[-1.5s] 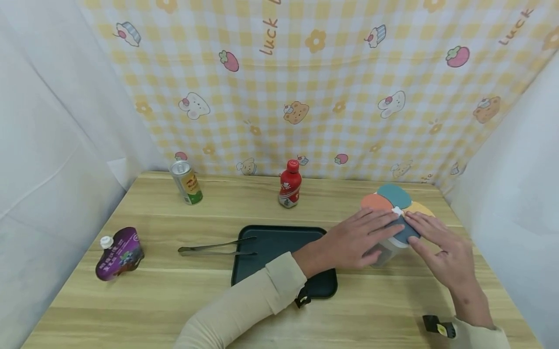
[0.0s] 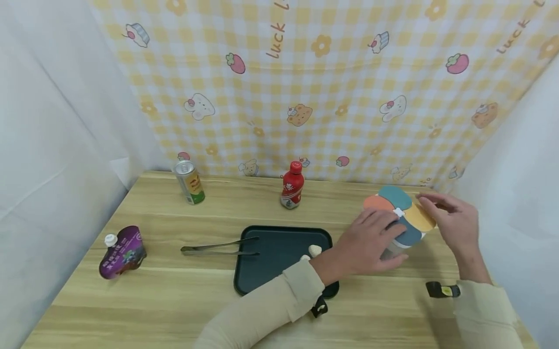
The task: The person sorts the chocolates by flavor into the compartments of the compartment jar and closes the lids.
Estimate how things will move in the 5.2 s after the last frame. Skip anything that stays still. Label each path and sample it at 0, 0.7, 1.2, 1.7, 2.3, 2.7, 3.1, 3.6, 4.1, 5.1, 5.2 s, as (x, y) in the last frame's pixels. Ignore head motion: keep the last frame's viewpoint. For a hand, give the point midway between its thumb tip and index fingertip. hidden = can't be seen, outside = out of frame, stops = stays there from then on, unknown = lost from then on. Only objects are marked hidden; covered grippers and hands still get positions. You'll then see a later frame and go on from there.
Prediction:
clear compartment jar with colored flip lids: (394, 226) (396, 227) (397, 234) (395, 239) stops
left hand: (404, 245) (398, 233) (391, 227) (389, 226) (390, 234) (390, 233) (395, 226) (399, 226) (363, 216) (225, 248) (222, 248)
right hand: (421, 199) (422, 216) (413, 242) (398, 240) (401, 240) (403, 238) (409, 233) (409, 231) (412, 231) (418, 226) (419, 226)

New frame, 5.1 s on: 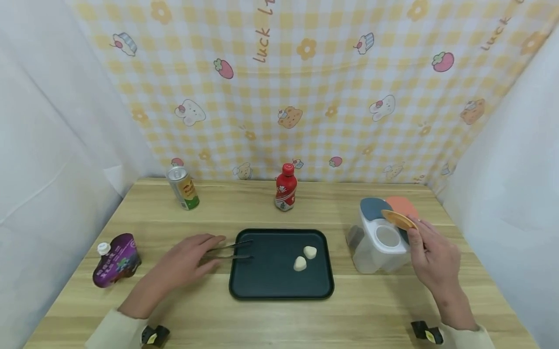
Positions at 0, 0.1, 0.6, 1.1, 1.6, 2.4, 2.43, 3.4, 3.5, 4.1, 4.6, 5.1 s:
metal tongs: (218, 251) (219, 252) (221, 251) (221, 250) (239, 260) (268, 265) (268, 265) (269, 265) (269, 265) (282, 262) (325, 251) (358, 239)
white chocolate: (300, 264) (300, 264) (300, 264) (300, 264) (300, 264) (300, 264) (300, 264) (300, 262) (300, 262) (313, 258) (358, 245) (394, 232)
left hand: (219, 251) (216, 252) (216, 255) (217, 256) (236, 263) (265, 269) (265, 269) (268, 269) (268, 269) (277, 268) (319, 255) (352, 244)

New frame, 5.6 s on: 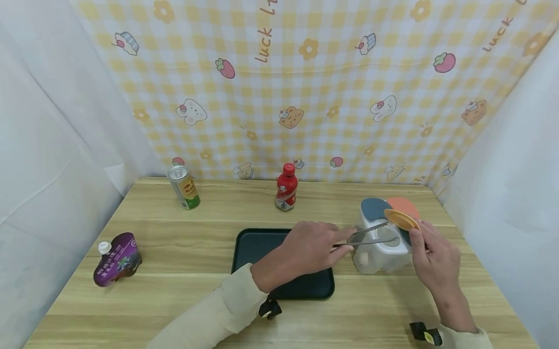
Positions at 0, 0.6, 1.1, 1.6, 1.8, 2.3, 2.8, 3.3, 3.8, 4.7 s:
metal tongs: (356, 238) (342, 243) (297, 253) (282, 257) (282, 257) (282, 256) (283, 256) (288, 249) (291, 258) (295, 248)
white chocolate: (310, 251) (310, 251) (310, 251) (310, 251) (310, 251) (310, 251) (310, 251) (318, 256) (318, 254) (324, 242)
left hand: (352, 243) (337, 247) (296, 257) (280, 260) (280, 260) (281, 259) (280, 259) (286, 255) (290, 261) (295, 251)

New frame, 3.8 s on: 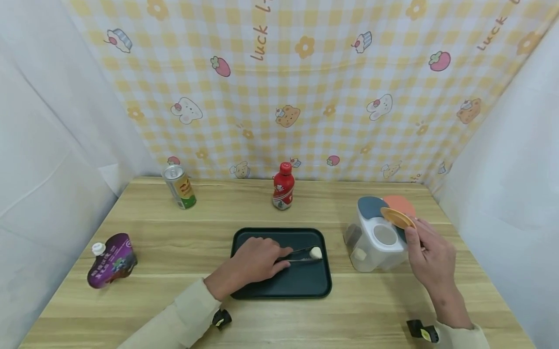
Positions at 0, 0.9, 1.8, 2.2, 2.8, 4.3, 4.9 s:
metal tongs: (288, 257) (292, 247) (351, 237) (351, 238) (345, 240) (218, 253) (217, 254)
white chocolate: (315, 253) (321, 241) (383, 230) (384, 232) (367, 255) stops
left hand: (287, 261) (292, 250) (346, 241) (348, 241) (340, 245) (210, 260) (208, 263)

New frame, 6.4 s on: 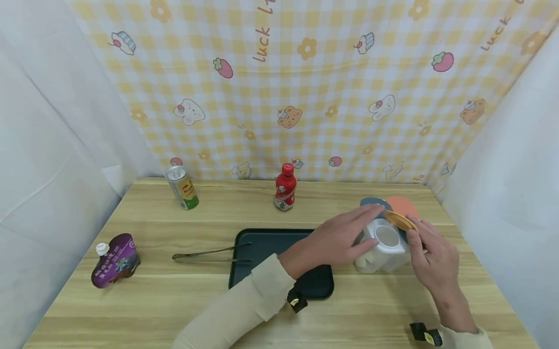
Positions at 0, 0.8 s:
left hand: (380, 226) (380, 240)
right hand: (408, 226) (394, 234)

